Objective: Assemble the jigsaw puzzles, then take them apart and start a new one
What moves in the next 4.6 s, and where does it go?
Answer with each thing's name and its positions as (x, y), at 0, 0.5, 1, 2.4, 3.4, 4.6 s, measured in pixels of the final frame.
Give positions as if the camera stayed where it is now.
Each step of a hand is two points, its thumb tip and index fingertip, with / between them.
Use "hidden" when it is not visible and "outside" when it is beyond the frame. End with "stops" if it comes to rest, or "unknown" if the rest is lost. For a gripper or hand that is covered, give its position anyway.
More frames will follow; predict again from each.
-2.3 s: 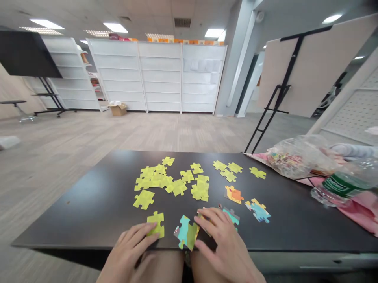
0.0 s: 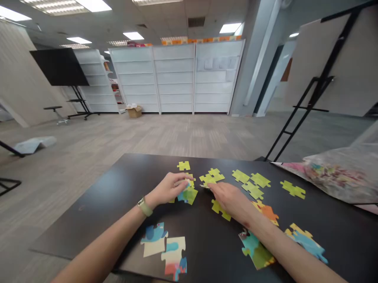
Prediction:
cream, blue and green puzzle piece: (188, 193) (187, 219) stops
yellow puzzle piece with red arc: hidden hidden hidden (219, 198) (212, 207) (212, 207)
yellow, teal and gray puzzle piece: hidden (207, 221) (206, 238) stops
left hand: (190, 184)/(195, 184) (191, 207)/(196, 196) (180, 195)/(187, 188) (157, 198)/(159, 184) (167, 181)/(167, 172) (188, 178)/(187, 162)
right hand: (215, 191)/(207, 190) (210, 201)/(203, 205) (221, 196)/(211, 192) (227, 207)/(222, 185) (230, 210)/(228, 200) (212, 198)/(206, 193)

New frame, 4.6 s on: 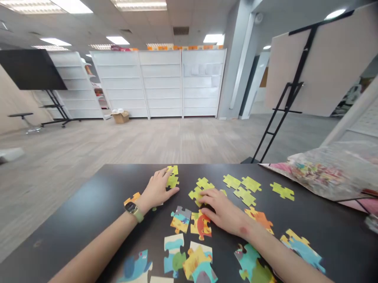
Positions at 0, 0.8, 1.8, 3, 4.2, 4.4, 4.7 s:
orange striped puzzle piece: hidden (194, 196) (211, 191) stops
left hand: (177, 188)/(175, 170) (167, 173)/(173, 168) (186, 192)/(188, 184) (179, 183)/(182, 184) stops
right hand: (203, 210)/(197, 204) (204, 195)/(198, 189) (230, 189)/(227, 182) (240, 190)/(241, 187) (258, 174)/(255, 174) (274, 178)/(268, 172) (288, 199)/(290, 187)

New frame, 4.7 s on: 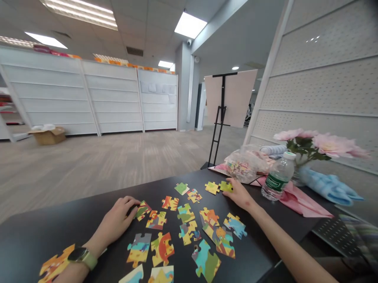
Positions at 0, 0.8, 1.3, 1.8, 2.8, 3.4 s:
yellow puzzle piece: hidden (112, 225) (112, 225) (112, 225) hidden (125, 196)
red and green puzzle piece: (142, 210) (140, 210) (140, 210) (140, 210) (138, 197) (143, 194)
green puzzle piece: (181, 188) (181, 188) (181, 188) (181, 188) (175, 186) (171, 185)
left hand: (139, 207)/(141, 206) outside/(151, 259) outside/(127, 248) (134, 234)/(129, 216) (133, 201)/(140, 195) (140, 204)/(145, 194)
right hand: (226, 190)/(226, 180) (213, 226)/(208, 207) outside/(177, 242) (186, 226)/(181, 209) (181, 192)/(176, 191) (195, 193)/(189, 188)

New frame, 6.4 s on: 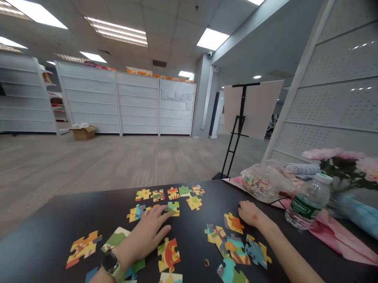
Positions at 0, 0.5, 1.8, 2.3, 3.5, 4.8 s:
blue puzzle piece: (223, 205) (209, 202) stops
green and cream puzzle piece: (117, 240) (117, 240) (117, 240) (117, 240) (148, 243) (152, 243)
cream, blue and green puzzle piece: (132, 257) (132, 257) (132, 257) (132, 257) (176, 232) (176, 233)
yellow puzzle piece with red arc: (169, 254) hidden (208, 228) (204, 226) stops
left hand: (169, 226)/(174, 216) (199, 227)/(199, 210) (216, 249)/(213, 234) (172, 272)/(175, 246) (154, 261)/(158, 243) outside
right hand: (240, 207)/(237, 207) (220, 206)/(208, 199) (225, 217)/(226, 218) (216, 208)/(221, 215) (189, 244)/(178, 243) outside

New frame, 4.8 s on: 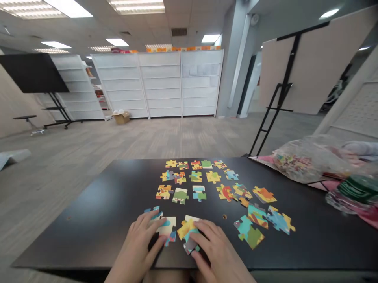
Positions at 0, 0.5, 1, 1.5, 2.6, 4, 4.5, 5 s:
teal and orange puzzle piece: (258, 215) (258, 215) (258, 215) (258, 215) (258, 215) (255, 180) (250, 175) (250, 175)
blue and yellow puzzle piece: (281, 220) (281, 220) (281, 220) (281, 220) (281, 220) hidden (286, 203) (262, 186)
cream, blue and red puzzle piece: (168, 230) (174, 220) (176, 226) stops
cream, green and red puzzle piece: hidden (197, 227) (196, 229) (211, 228) (208, 225) stops
yellow, teal and gray puzzle piece: (189, 234) (218, 235) (228, 222) (240, 223) (229, 218) hidden hidden (231, 218)
yellow and brown puzzle piece: hidden hidden hidden hidden (250, 211) (259, 223) stops
turquoise and olive puzzle piece: (249, 232) (249, 232) (256, 235) (263, 238) hidden (297, 250) (297, 250) (285, 244)
left hand: (163, 234)/(168, 221) (184, 247)/(194, 230) (176, 240)/(180, 226) (216, 243)/(221, 228) (239, 247)/(241, 229) unknown
right hand: (197, 254)/(187, 243) (226, 253)/(220, 241) (232, 238)/(228, 228) (264, 231)/(254, 214) (260, 235)/(247, 220) (265, 187)/(253, 185) (298, 213)/(287, 201) (291, 250)/(276, 228)

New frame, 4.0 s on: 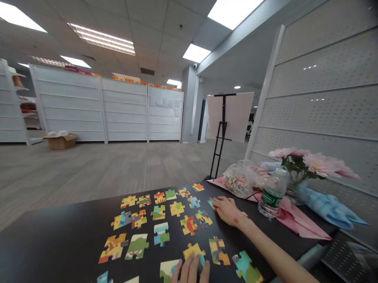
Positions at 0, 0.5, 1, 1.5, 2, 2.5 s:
blue and yellow puzzle piece: hidden (236, 221) (218, 209) stops
turquoise and olive puzzle piece: (247, 267) (247, 267) (240, 267) (227, 232) stops
right hand: (220, 210)/(212, 209) (245, 229)/(237, 219) (244, 273)/(232, 252) (233, 233)/(230, 218) (232, 234)/(230, 219) (232, 241)/(224, 234)

